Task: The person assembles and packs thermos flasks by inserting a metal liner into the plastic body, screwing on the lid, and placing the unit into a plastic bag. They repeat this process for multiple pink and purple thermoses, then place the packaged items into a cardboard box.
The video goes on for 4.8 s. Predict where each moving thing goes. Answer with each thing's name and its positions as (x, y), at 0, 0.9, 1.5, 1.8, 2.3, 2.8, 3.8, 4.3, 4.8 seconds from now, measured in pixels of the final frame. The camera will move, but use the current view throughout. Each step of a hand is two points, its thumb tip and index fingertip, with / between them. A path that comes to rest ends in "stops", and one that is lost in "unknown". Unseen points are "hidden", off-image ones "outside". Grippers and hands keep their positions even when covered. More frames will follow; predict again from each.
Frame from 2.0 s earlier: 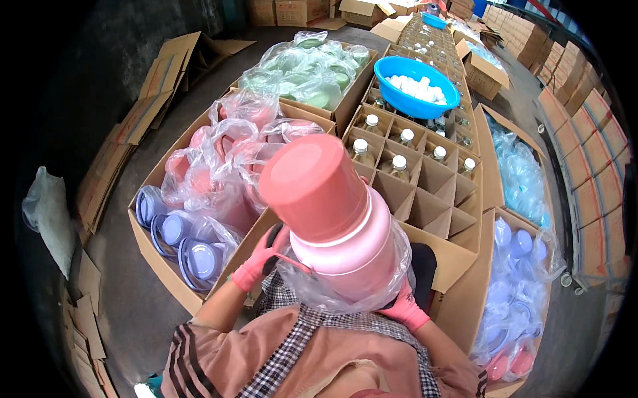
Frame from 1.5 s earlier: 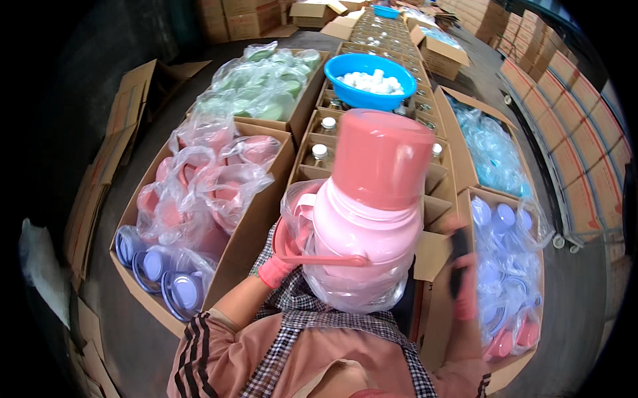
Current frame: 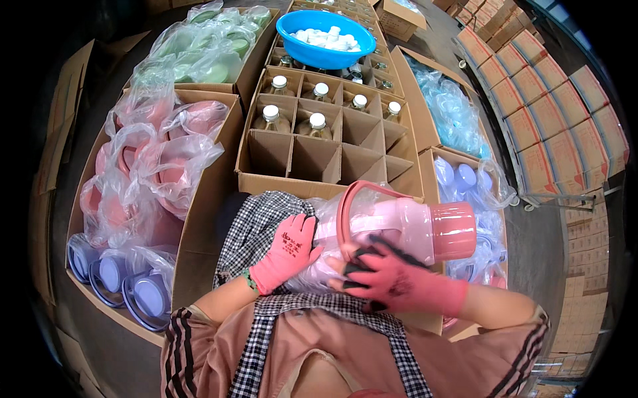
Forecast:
pink thermos body: (371, 237) (383, 203) (305, 197) (288, 217) (280, 214) (305, 224) (311, 208) stops
dark pink cup lid: (452, 231) (483, 261) hidden hidden hidden hidden hidden hidden hidden
round pink thermos base cap: hidden (288, 167) (323, 127) (292, 166) (284, 157) (324, 160) (259, 118) (249, 111) (215, 129)
clear plastic bag: (324, 249) (266, 221) (251, 166) (270, 146) stops
shiny silver thermos liner: (316, 128) (316, 128) (316, 128) (316, 128) (316, 128) (316, 128) (310, 129) (325, 105) (305, 69)
left hand: (317, 249)/(312, 219) (215, 228)/(215, 211) (245, 237)/(249, 206) (236, 182)/(234, 161) (250, 133)/(261, 138) (295, 157)/(296, 146) (243, 133)/(244, 128) (226, 129)/(237, 115) (238, 107)/(255, 95)
right hand: (377, 296)/(360, 274) (434, 175)/(436, 158) (314, 254)/(321, 238) (293, 275)/(296, 261) (422, 222)/(417, 208) (343, 165)/(346, 158) (306, 131)/(316, 116) (338, 91)/(351, 78) (349, 162)/(365, 131)

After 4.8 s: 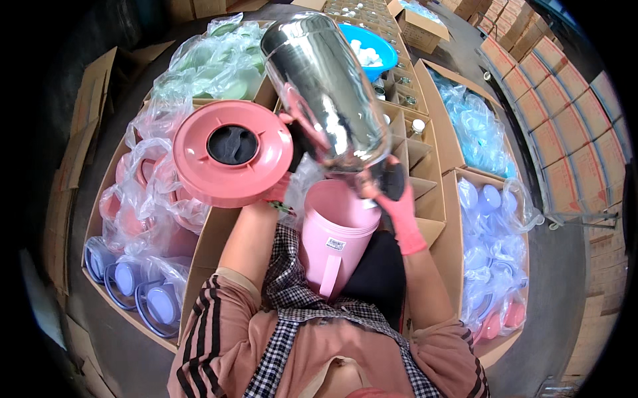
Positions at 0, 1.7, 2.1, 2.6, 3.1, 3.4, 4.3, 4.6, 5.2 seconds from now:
pink thermos body: (337, 237) (337, 237) (325, 250) (325, 261) (325, 264) (326, 264) (318, 254) (317, 254) (328, 265)
round pink thermos base cap: (233, 151) (303, 141) (340, 189) (343, 202) (343, 201) (344, 201) (330, 201) (324, 203) (340, 227)
shiny silver thermos liner: (325, 92) (334, 208) hidden hidden hidden hidden hidden hidden hidden
left hand: (256, 129)/(274, 117) (257, 139)/(255, 121) (303, 199)/(301, 169) (304, 245)/(310, 196) (302, 250)/(312, 212) (306, 249)/(319, 217) (284, 170)/(291, 172) (290, 169)/(301, 172) (309, 191)/(324, 184)
right hand: (370, 191)/(388, 157) (378, 136)/(354, 138) (384, 158)/(356, 160) (362, 242)/(359, 201) (361, 248)/(356, 216) (361, 247)/(358, 222) (373, 202)/(372, 190) (367, 200)/(362, 190) (361, 224)/(360, 204)

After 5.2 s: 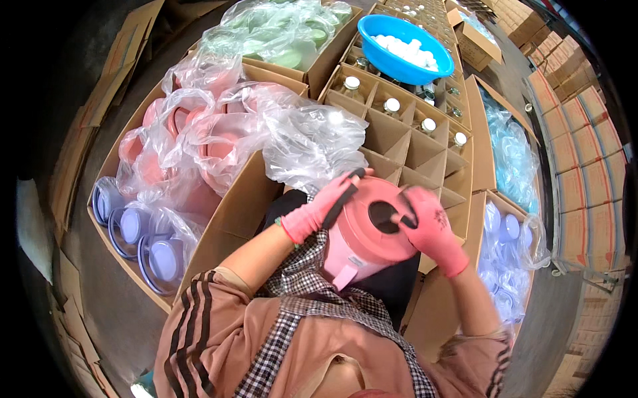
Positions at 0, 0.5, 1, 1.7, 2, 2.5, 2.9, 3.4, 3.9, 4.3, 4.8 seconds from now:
pink thermos body: (354, 254) (344, 247) (349, 247) (361, 253) (361, 253) (361, 253) (361, 253) (361, 253) (369, 244) (369, 243) (372, 191)
round pink thermos base cap: (379, 219) (374, 222) (376, 221) (396, 231) (396, 231) (396, 231) (396, 231) (396, 231) (388, 214) (371, 222) (392, 141)
clear plastic bag: (314, 142) (314, 142) (314, 142) (353, 136) (385, 141) (407, 207) (417, 148) (410, 137) (408, 179) (385, 183) (383, 160)
left hand: (355, 175)/(369, 171) (348, 182)/(365, 179) (357, 189)/(362, 172) (345, 253)/(361, 240) (284, 91)/(279, 62) (345, 165)/(359, 151) (359, 165)/(363, 153) (317, 129)/(315, 121) (323, 287)/(327, 277) (340, 289)/(332, 264) (332, 208)/(334, 207)
right hand: (398, 221)/(402, 201) (389, 228)/(388, 224) (385, 222)/(391, 218) (402, 169)/(398, 153) (414, 254)/(412, 244) (484, 187)/(488, 168) (435, 208)/(440, 169) (414, 196)/(414, 182) (407, 220)/(399, 210) (395, 237)/(392, 223) (392, 245)/(391, 227)

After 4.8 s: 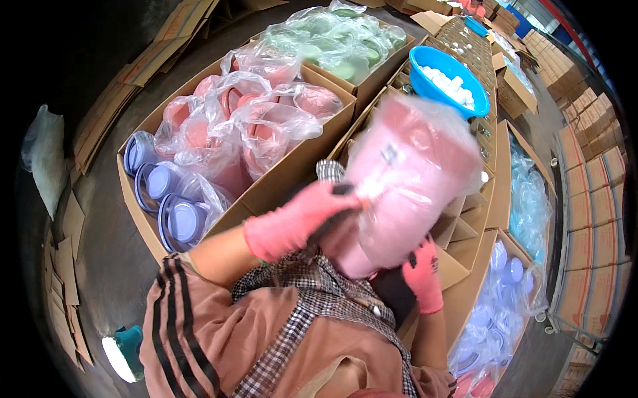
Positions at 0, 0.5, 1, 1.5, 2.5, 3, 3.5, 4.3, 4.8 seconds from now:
pink thermos body: (399, 194) (356, 179) (216, 163) (215, 157) (242, 141) (253, 136) (178, 147) (239, 149) (192, 155)
round pink thermos base cap: (431, 134) (324, 82) (70, 146) hidden hidden hidden hidden hidden hidden
clear plastic bag: (411, 174) (374, 135) (227, 119) (211, 148) (238, 147) (241, 152) (176, 164) (230, 163) (233, 169)
left hand: (363, 200)/(363, 202) (320, 213)/(326, 196) (216, 231)/(226, 216) (219, 183)/(249, 170) (219, 172)/(221, 179) (234, 179)/(234, 177) (191, 150)/(171, 148) (220, 189)/(224, 183) (214, 190)/(214, 184)
right hand: (403, 256)/(405, 238) (386, 297)/(395, 278) (382, 212)/(391, 165) (293, 53)/(298, 46) outside/(293, 2) outside (179, 41)/(184, 46) (237, 58)/(245, 61) (185, 88)/(182, 95)

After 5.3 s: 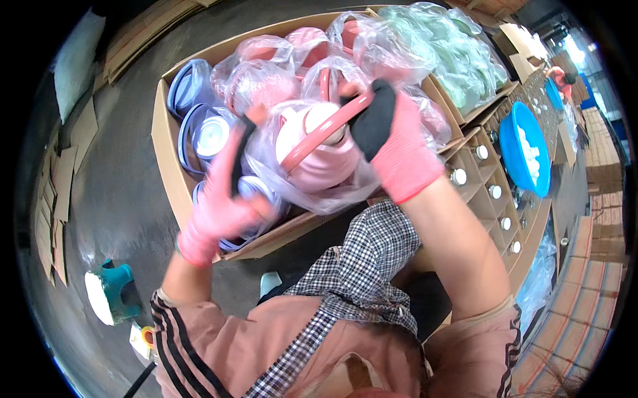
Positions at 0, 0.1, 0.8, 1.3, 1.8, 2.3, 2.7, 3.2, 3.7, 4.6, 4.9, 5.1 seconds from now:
pink thermos body: (317, 154) (317, 180) (333, 172) (333, 186) stops
dark pink cup lid: hidden hidden hidden hidden (358, 315) (401, 319) (450, 320) (384, 273) (326, 171) stops
clear plastic bag: (309, 174) (322, 199) (309, 180) (309, 180) (309, 180) (309, 180) (309, 180) (309, 180) (309, 180) (309, 180) hidden hidden
pink thermos with cup lid: (263, 92) (263, 92) (263, 92) (263, 92) (263, 92) (263, 92) (263, 92) (263, 92) (263, 92) (279, 98) (433, 95) (602, 305)
left hand: (274, 174)/(264, 113) (310, 189)/(301, 142) (300, 148)/(298, 159) (333, 164)/(329, 139) (379, 209)/(398, 180) (374, 257)/(396, 238) (444, 307)/(445, 280) (375, 265)/(378, 242) (318, 196)/(325, 160) (268, 98)/(264, 94) outside unknown
right hand: (363, 82)/(354, 86) (339, 117)/(334, 121) (451, 290)/(455, 280) (442, 329)/(444, 325) (362, 332)/(368, 334) (367, 312)/(368, 309) (442, 335)/(462, 327) (387, 290)/(394, 267) (427, 291)/(449, 274) (421, 289)/(436, 279) (438, 287)/(453, 274) (500, 279)/(520, 255)

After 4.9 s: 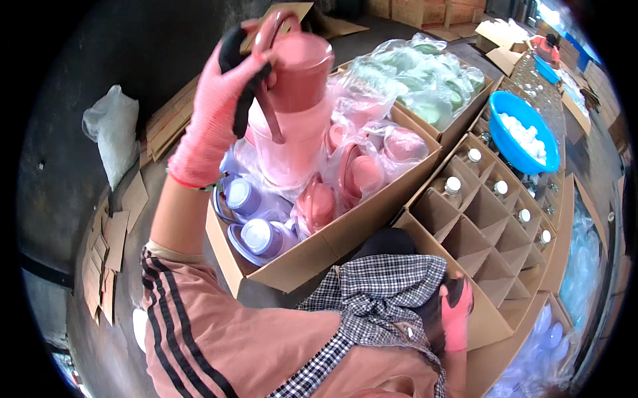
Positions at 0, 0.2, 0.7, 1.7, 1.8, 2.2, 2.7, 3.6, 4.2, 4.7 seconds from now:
pink thermos with cup lid: (291, 119) (419, 134) (447, 275) (491, 290) (470, 283) (473, 296) (472, 304) (470, 301) (456, 292) (513, 214)
right hand: (443, 288)/(458, 273) (479, 248)/(496, 216) (458, 289)/(450, 270) (530, 338)/(571, 319) (514, 342)/(537, 337) (507, 355)/(533, 336) (496, 355)/(542, 319) (519, 343)/(536, 323) (451, 313)/(471, 292) (543, 253)/(528, 265)

